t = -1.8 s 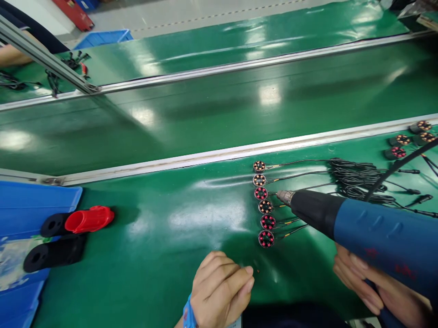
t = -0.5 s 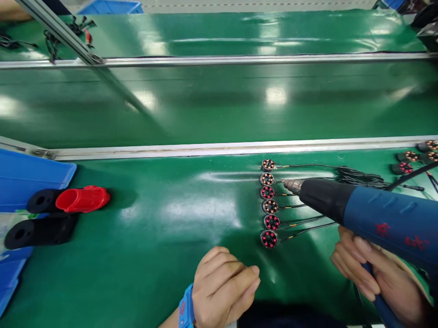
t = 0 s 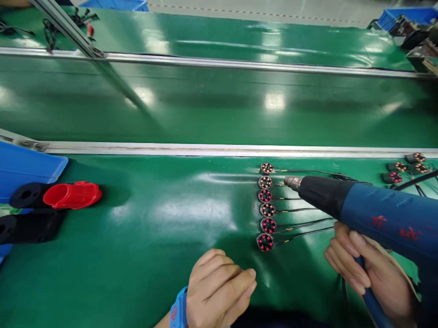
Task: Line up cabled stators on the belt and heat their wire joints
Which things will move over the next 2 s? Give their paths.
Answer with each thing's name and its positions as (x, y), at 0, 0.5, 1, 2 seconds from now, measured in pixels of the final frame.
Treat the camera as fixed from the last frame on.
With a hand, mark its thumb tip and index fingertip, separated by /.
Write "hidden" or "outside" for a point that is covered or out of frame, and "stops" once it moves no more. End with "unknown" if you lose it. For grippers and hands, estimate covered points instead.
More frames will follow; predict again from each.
blue heat gun: (385, 214) (382, 203) (378, 203) (379, 238)
right hand: (348, 229)/(349, 260) (347, 219)/(346, 248) (342, 218)/(344, 247) (338, 248)/(348, 284)

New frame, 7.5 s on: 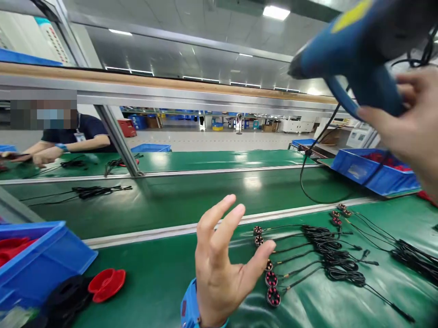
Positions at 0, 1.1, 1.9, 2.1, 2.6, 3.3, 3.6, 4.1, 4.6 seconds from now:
pink stator with black cable: (274, 297) (275, 296) (288, 316) (290, 317) (288, 324) stops
pink stator with black cable: (271, 280) (271, 280) (271, 280) (271, 280) (271, 278) (280, 294) (282, 306) stops
left hand: (263, 235)/(241, 206) (279, 307)/(275, 300) (295, 320)/(290, 305) (299, 327)/(291, 307) (275, 294)/(272, 280) (284, 304)/(280, 298) (281, 295)/(276, 283) (275, 280)/(266, 277) (279, 283)/(270, 280)

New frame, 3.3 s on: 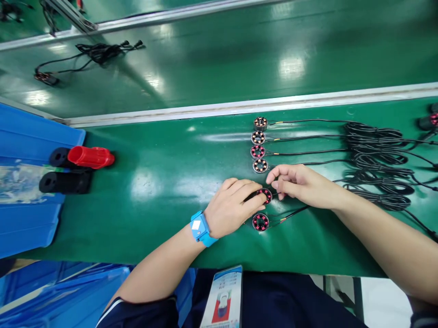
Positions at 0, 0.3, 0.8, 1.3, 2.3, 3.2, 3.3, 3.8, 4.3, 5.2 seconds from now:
pink stator with black cable: (265, 196) (262, 207) stops
copper stator with black cable: (260, 166) (260, 166) (260, 174) (261, 178) (256, 190) stops
pink stator with black cable: (258, 151) (258, 151) (258, 151) (258, 151) (260, 152) (258, 175) (256, 175) (260, 175) (253, 175) (253, 175)
copper stator with black cable: (258, 138) (258, 138) (258, 138) (258, 138) (258, 138) (258, 138) (258, 138) (258, 138) (260, 138) (256, 157)
left hand: (265, 206)/(264, 200) (262, 201)/(263, 188) (264, 183)/(256, 177) (267, 188)/(258, 182) (261, 161)/(258, 154) (265, 179)/(255, 173) (263, 174)/(257, 170) (266, 176)/(263, 176) (260, 141)/(258, 137) (261, 148)/(258, 145)
right hand: (272, 186)/(268, 185) (291, 171)/(278, 170) (272, 163)/(264, 168) (272, 176)/(273, 178) (270, 153)/(263, 147) (276, 162)/(266, 161) (279, 160)/(270, 159) (276, 174)/(277, 175) (277, 145)/(271, 131) (277, 131)/(270, 131)

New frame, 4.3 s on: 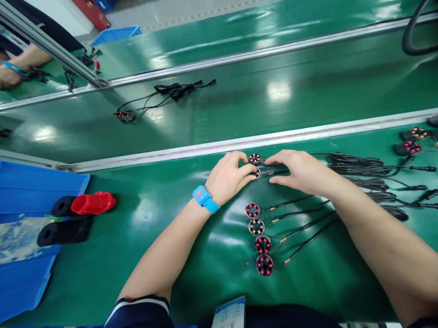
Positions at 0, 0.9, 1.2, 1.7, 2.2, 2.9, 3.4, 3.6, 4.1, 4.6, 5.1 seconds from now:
pink stator with black cable: (265, 265) (265, 265) (265, 265) (265, 265) (265, 265) (265, 265) (265, 265) (265, 265) (265, 265) (252, 245) (311, 206)
pink stator with black cable: (263, 244) (263, 244) (263, 244) (263, 244) (263, 244) (263, 244) (263, 244) (263, 244) (263, 244) (258, 230) (322, 198)
copper stator with black cable: (255, 172) (253, 190) (252, 192) (252, 192) (252, 192) (252, 192) (252, 192) (252, 192) (252, 192) (256, 182) hidden
copper stator with black cable: (255, 159) (255, 159) (254, 160) (256, 172) (255, 179) (252, 180) (252, 180) (252, 180) (252, 180) (262, 172) (350, 170)
left hand: (256, 176)/(254, 170) (257, 184)/(254, 179) (254, 169)/(253, 160) (256, 177)/(253, 175) (254, 182)/(250, 182) (234, 175)/(231, 171) (217, 194)/(216, 188) (214, 202)/(214, 195) (288, 278)/(262, 214) (267, 248)/(268, 207) (318, 218)/(333, 181)
right hand: (272, 178)/(265, 165) (270, 168)/(264, 167) (267, 163)/(261, 149) (261, 171)/(264, 173) (268, 180)/(258, 165) (368, 137)/(356, 124) (348, 162)/(341, 150) (336, 166)/(333, 152) (340, 168)/(337, 151) (360, 250)/(362, 189) (435, 271)/outside

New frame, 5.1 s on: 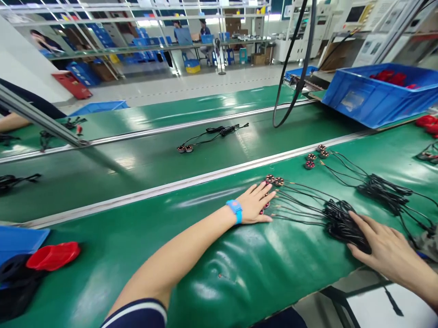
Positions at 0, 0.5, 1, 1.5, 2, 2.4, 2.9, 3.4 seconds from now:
pair of stators with black cables: (185, 149) (185, 149) (185, 149) (202, 138) (188, 180) (161, 224) (169, 223) (203, 227)
left hand: (271, 222)/(274, 192) (279, 256)/(287, 218) (214, 174)/(208, 163) (211, 148)/(207, 145) (204, 194)/(203, 192) (195, 226)/(197, 218) (201, 227)/(201, 223) (221, 239)/(222, 235)
right hand: (348, 239)/(349, 210) (283, 197)/(286, 176) (283, 167)/(288, 154) (274, 171)/(277, 159) (275, 172)/(277, 160) (228, 160)/(216, 155) (263, 175)/(259, 171) (310, 214)/(305, 206)

